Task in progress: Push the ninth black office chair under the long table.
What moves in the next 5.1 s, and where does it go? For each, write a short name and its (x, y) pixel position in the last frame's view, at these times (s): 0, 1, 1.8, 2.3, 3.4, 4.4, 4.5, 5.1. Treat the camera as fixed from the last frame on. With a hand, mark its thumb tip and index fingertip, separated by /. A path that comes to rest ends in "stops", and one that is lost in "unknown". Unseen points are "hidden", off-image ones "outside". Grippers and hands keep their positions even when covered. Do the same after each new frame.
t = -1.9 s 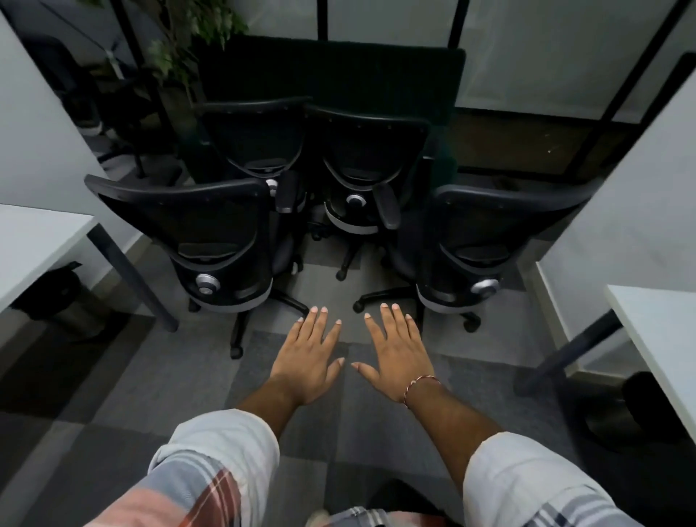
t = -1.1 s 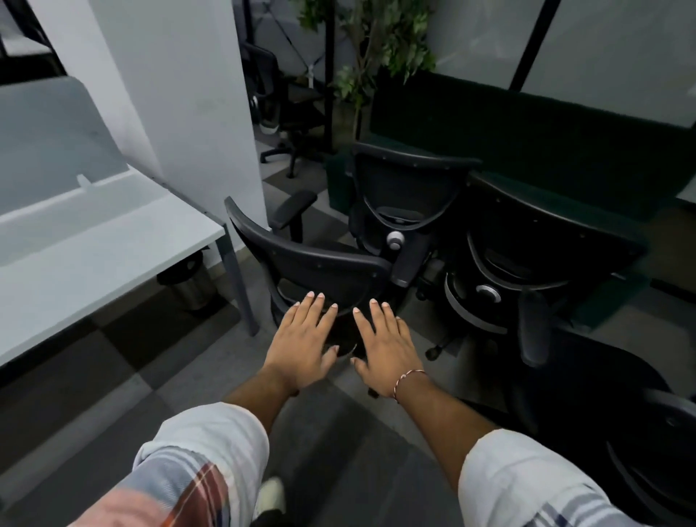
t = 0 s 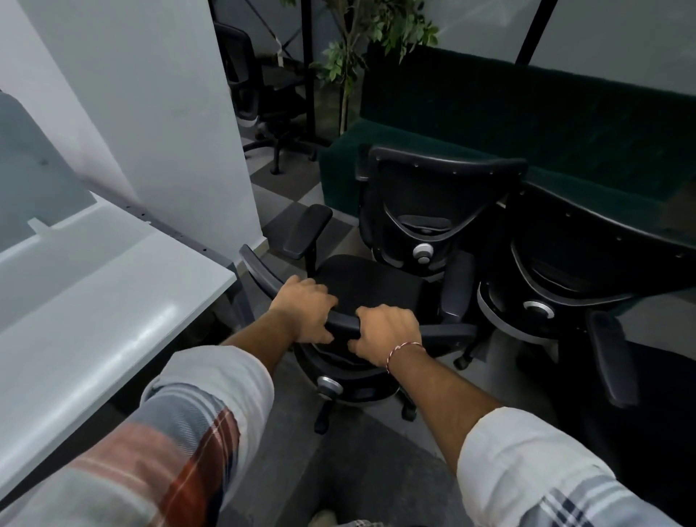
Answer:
black mesh-back office chair: (357, 317) (355, 374) (357, 467) outside outside hidden hidden hidden
left hand: (334, 333)/(330, 309) (373, 453)/(356, 435) outside outside unknown
right hand: (351, 337)/(364, 324) (398, 448)/(407, 426) outside outside outside unknown

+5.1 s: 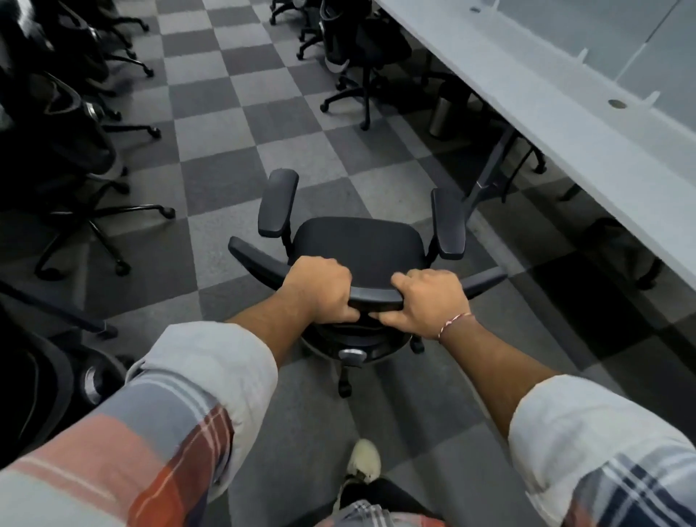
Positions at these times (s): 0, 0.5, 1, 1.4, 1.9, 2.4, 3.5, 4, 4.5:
black mesh-back office chair: (359, 285) (344, 218) (337, 171) (342, 141) (354, 109) (361, 87) (344, 93) (323, 107) (308, 116)
left hand: (357, 307)/(335, 290) (339, 200)/(319, 190) (321, 130)/(306, 120) (321, 92)/(310, 84) (338, 55)/(328, 49) (345, 30)/(337, 24) (310, 33)/(305, 27) (272, 41)/(270, 33) (249, 45)/(250, 36)
right hand: (379, 319)/(407, 296) (355, 208)/(375, 191) (333, 136)/(355, 126) (333, 99)/(352, 88) (347, 56)/(362, 51) (353, 32)/(369, 28) (313, 32)/(327, 28) (274, 42)/(288, 38) (249, 49)/(267, 51)

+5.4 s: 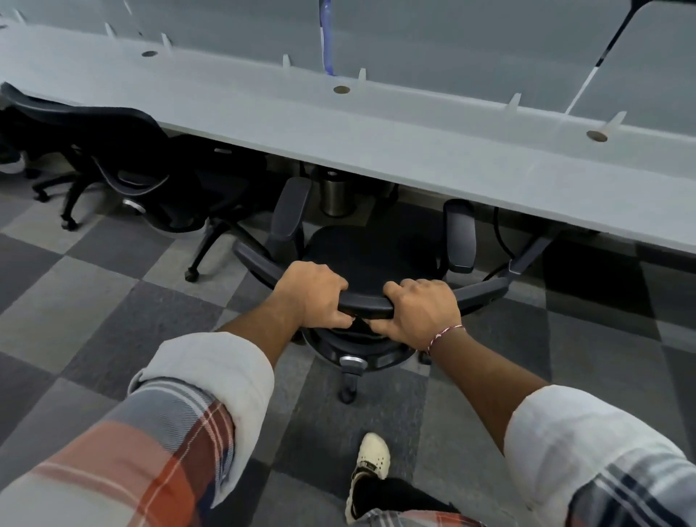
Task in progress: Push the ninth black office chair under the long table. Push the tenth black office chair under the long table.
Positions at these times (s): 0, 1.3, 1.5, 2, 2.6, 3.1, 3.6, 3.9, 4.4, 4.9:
black mesh-back office chair: (364, 293) (377, 255) (379, 245) (379, 245) (379, 245) (379, 245) hidden hidden hidden hidden
left hand: (355, 314)/(331, 301) (356, 206)/(356, 182) (350, 223)/(369, 186) (401, 303)/(426, 272) (575, 447)/(592, 414) outside outside outside outside outside
right hand: (366, 319)/(390, 296) (377, 205)/(397, 192) (376, 220)/(402, 182) (427, 313)/(465, 282) (597, 460)/(658, 443) outside outside outside outside unknown

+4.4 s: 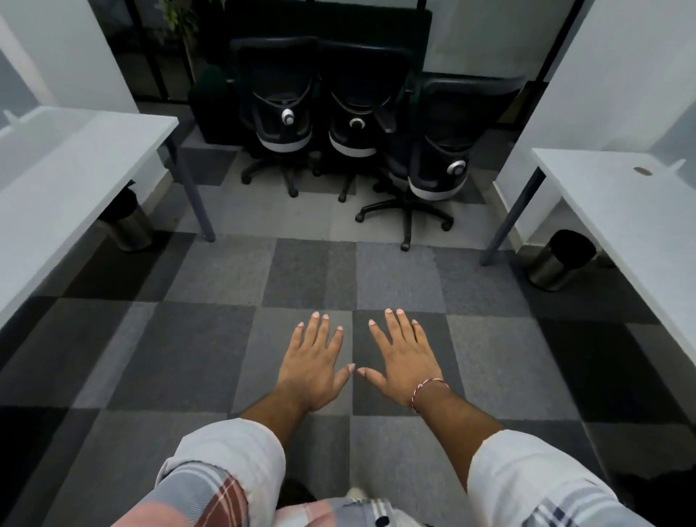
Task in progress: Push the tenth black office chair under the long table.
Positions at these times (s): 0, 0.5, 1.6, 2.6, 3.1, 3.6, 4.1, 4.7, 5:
black mesh-back office chair: (440, 150) (440, 150) (440, 150) (440, 150) (435, 153) (436, 164) (436, 176) (431, 190) (415, 198)
left hand: (354, 363)/(337, 325) (365, 251)/(359, 234) (435, 134)/(433, 123) (450, 89)/(461, 74) (448, 84)/(451, 87) (454, 104)/(455, 100) (443, 118)/(442, 111) (407, 122)/(409, 114) (375, 120)/(380, 118)
right hand: (360, 363)/(374, 315) (375, 249)/(390, 222) (435, 135)/(448, 116) (464, 96)/(472, 75) (479, 102)/(480, 95) (472, 109)/(477, 102) (459, 126)/(467, 117) (413, 126)/(424, 118) (385, 129)/(399, 125)

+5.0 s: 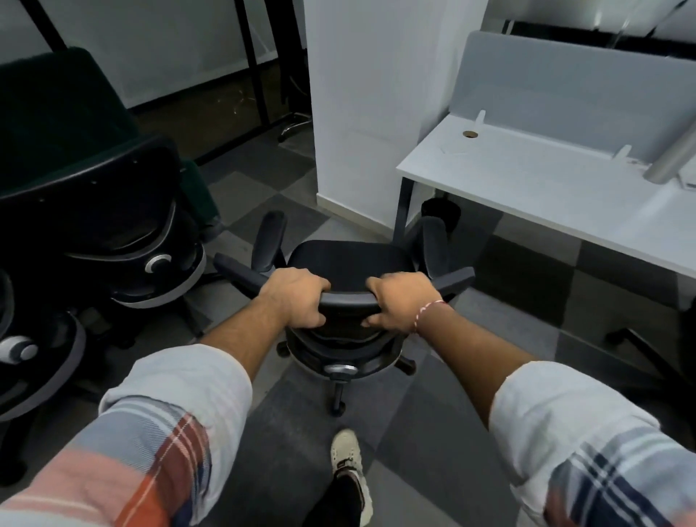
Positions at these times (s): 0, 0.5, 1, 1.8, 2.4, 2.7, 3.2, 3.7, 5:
black mesh-back office chair: (348, 302) (313, 397) (298, 482) (456, 419) (563, 348) (577, 319) (576, 317) (549, 358) (520, 260)
left hand: (323, 315)/(321, 301) (287, 406)/(277, 385) (266, 474)/(260, 447) (437, 428)/(429, 397) (560, 363)/(531, 322) (573, 329)/(548, 295) (562, 325)/(534, 295) (533, 375)/(499, 338) (517, 255)/(495, 237)
right hand: (361, 318)/(371, 294) (333, 421)/(361, 402) (302, 520)/(346, 515) (477, 468)/(521, 457) (600, 384)/(633, 373) (617, 354)/(650, 344) (602, 347)/(636, 340) (580, 397)/(616, 385) (549, 272)/(576, 265)

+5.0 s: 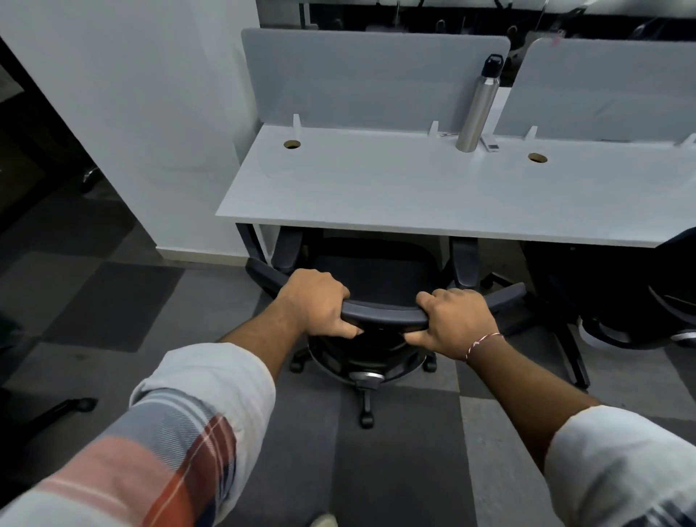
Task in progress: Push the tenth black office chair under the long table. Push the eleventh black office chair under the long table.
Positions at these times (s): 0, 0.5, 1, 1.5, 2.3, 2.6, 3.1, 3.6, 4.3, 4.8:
black mesh-back office chair: (373, 313) (383, 268) (399, 268) (393, 285) (412, 261) (415, 266) (414, 259) (414, 259) hidden hidden
left hand: (362, 327)/(335, 305) (379, 253)/(354, 239) (394, 257)/(369, 243) (380, 275)/(356, 259) (416, 241)/(387, 228) (421, 253)/(392, 232) (392, 304)/(381, 254) (264, 341)/(245, 297) outside outside
right hand: (402, 333)/(425, 311) (414, 262)/(435, 245) (426, 260)/(443, 242) (417, 292)/(441, 273) (449, 241)/(463, 228) (446, 260)/(463, 231) (397, 312)/(403, 259) (278, 347)/(280, 295) outside outside

